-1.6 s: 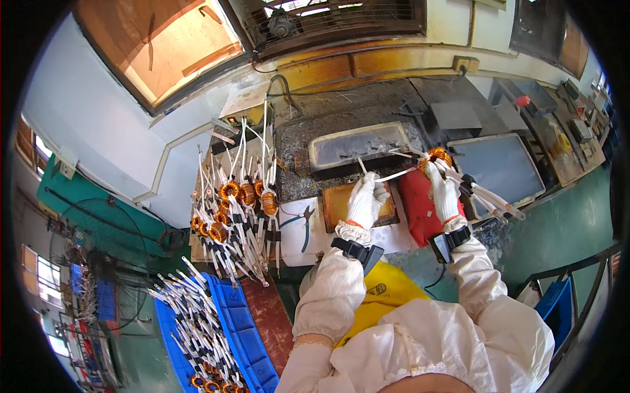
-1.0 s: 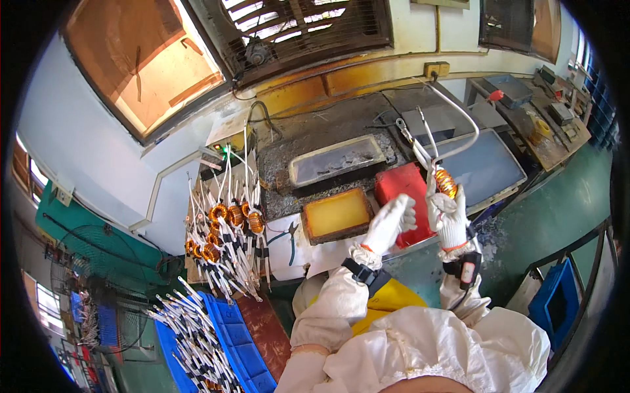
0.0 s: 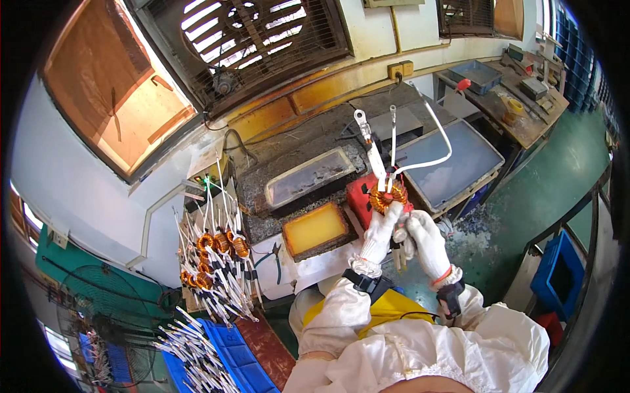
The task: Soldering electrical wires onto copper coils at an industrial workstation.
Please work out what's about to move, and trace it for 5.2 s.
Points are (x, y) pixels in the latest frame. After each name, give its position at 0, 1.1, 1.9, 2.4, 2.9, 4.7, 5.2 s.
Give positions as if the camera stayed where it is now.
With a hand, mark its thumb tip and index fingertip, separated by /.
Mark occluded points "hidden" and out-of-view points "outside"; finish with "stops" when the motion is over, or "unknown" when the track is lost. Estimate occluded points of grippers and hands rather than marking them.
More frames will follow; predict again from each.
copper coil with white leads: (388, 196) (383, 214) (357, 210) (224, 263) (198, 277) (199, 268) (199, 268)
left hand: (396, 206)/(392, 201) (398, 226)/(381, 209) (372, 226)/(371, 222) (240, 266)/(244, 268) (209, 279)/(207, 288) (254, 385)/(249, 392) (257, 392)/outside
right hand: (413, 216)/(402, 221) (461, 160)/(456, 170) (440, 174)/(435, 179) (382, 192)/(378, 197) (380, 197)/(379, 201) (389, 187)/(387, 190) (388, 186)/(386, 188)

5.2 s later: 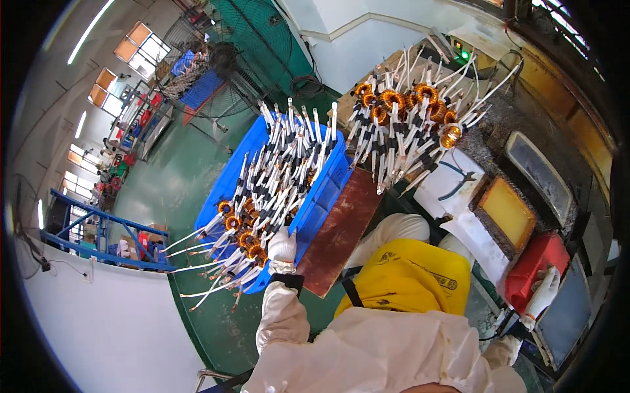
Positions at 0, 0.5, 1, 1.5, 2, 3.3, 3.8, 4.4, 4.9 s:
copper coil with white leads: hidden hidden hidden hidden hidden (250, 190) (452, 254) (486, 249) (489, 252)
left hand: (294, 231)/(287, 232) (289, 229)/(286, 225) (263, 205)/(266, 200) (287, 176)/(294, 169) (279, 199)/(280, 196) (255, 187)/(247, 182) (458, 257)/(465, 244) (379, 204)/(388, 184) (412, 218)/(419, 203)
right hand: (552, 269)/(549, 265) (556, 268)/(553, 264) (557, 263)/(554, 260) (557, 265)/(554, 261) (555, 266)/(553, 262) (533, 247)/(527, 245) (451, 259)/(450, 247) (474, 266)/(473, 250) (468, 271)/(471, 257)

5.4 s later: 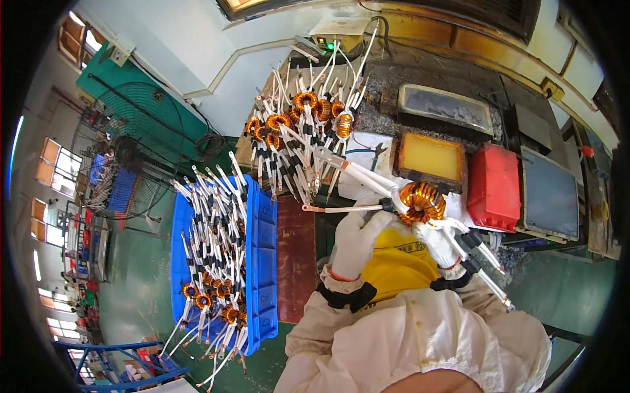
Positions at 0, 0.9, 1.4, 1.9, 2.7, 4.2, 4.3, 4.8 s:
copper coil with white leads: (420, 203) (440, 215) (466, 210) (478, 208) (482, 196) (489, 182) (494, 171) (499, 139)
left hand: (384, 216)/(383, 200) (355, 181)/(362, 181) (349, 184)/(360, 181) (363, 172)/(375, 173) (414, 195)/(420, 207) (420, 178)/(426, 189) (428, 165)/(433, 174) (449, 134)/(448, 137)
right hand: (413, 228)/(417, 233) (438, 239)/(435, 214) (476, 224)/(464, 210) (484, 226)/(475, 208) (475, 207)/(479, 200) (486, 191)/(485, 187) (493, 179)/(489, 179) (511, 133)/(503, 135)

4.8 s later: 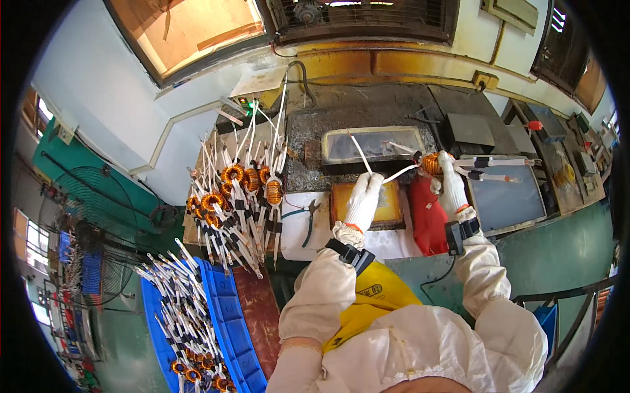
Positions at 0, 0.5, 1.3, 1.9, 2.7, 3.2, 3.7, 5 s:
left hand: (378, 176)/(378, 178) (387, 172)/(387, 175) (379, 172)/(381, 176) (369, 171)/(372, 173) (360, 167)/(370, 171) (361, 167)/(368, 171) (362, 167)/(371, 171) (366, 170)/(374, 174)
right hand: (444, 154)/(436, 158) (445, 150)/(436, 155) (435, 149)/(430, 155) (424, 150)/(420, 157) (420, 152)/(417, 156) (417, 153)/(415, 156) (419, 153)/(417, 158) (421, 157)/(422, 167)

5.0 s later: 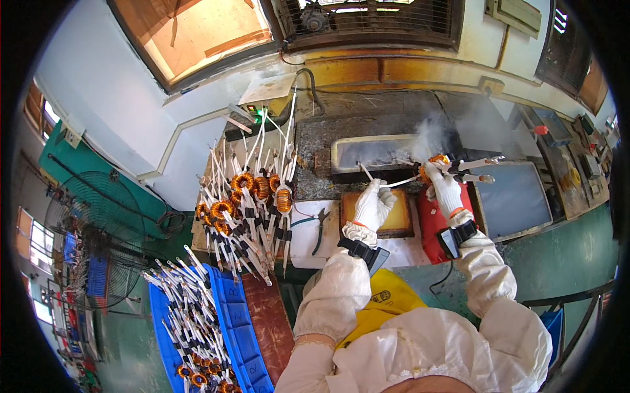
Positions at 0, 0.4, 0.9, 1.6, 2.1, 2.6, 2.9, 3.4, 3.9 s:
copper coil with white leads: (434, 168) (440, 170) (449, 178) (479, 215) (462, 227) (454, 219) (456, 224) (466, 237) (462, 236)
left hand: (373, 179)/(382, 183) (378, 183)/(386, 187) (383, 188)/(391, 192) (442, 224)/(453, 226) (450, 228)/(462, 228) (462, 237)/(454, 217) (465, 244)/(460, 220) (467, 253)/(466, 225) (467, 252)/(464, 225)
right hand: (428, 165)/(429, 175) (435, 168)/(434, 175) (448, 178)/(444, 181) (491, 216)/(470, 205) (473, 233)/(467, 232) (453, 254)/(457, 247) (461, 266)/(467, 260) (494, 227)/(509, 201) (486, 231)/(494, 208)

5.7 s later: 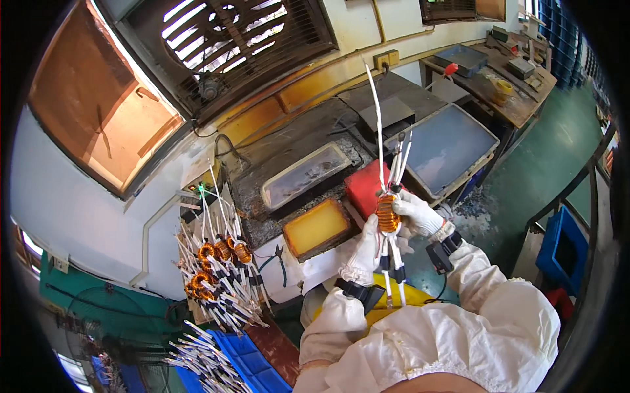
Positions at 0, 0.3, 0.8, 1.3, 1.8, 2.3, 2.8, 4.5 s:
copper coil with white leads: (388, 213) (382, 201) (362, 209) (381, 240) (386, 246) (284, 250) (205, 281) (205, 283)
left hand: (372, 213)/(403, 222) (368, 207)/(382, 211) (371, 213)/(367, 206) (372, 239)/(383, 233) (376, 244)/(391, 234) (281, 257)/(282, 251) (207, 277)/(203, 281) (274, 382)/(269, 388)
right hand: (396, 203)/(382, 193) (379, 196)/(382, 185) (380, 204)/(379, 190) (396, 145)/(385, 148) (393, 145)/(387, 156) (387, 176)/(381, 179) (384, 185)/(380, 187) unknown

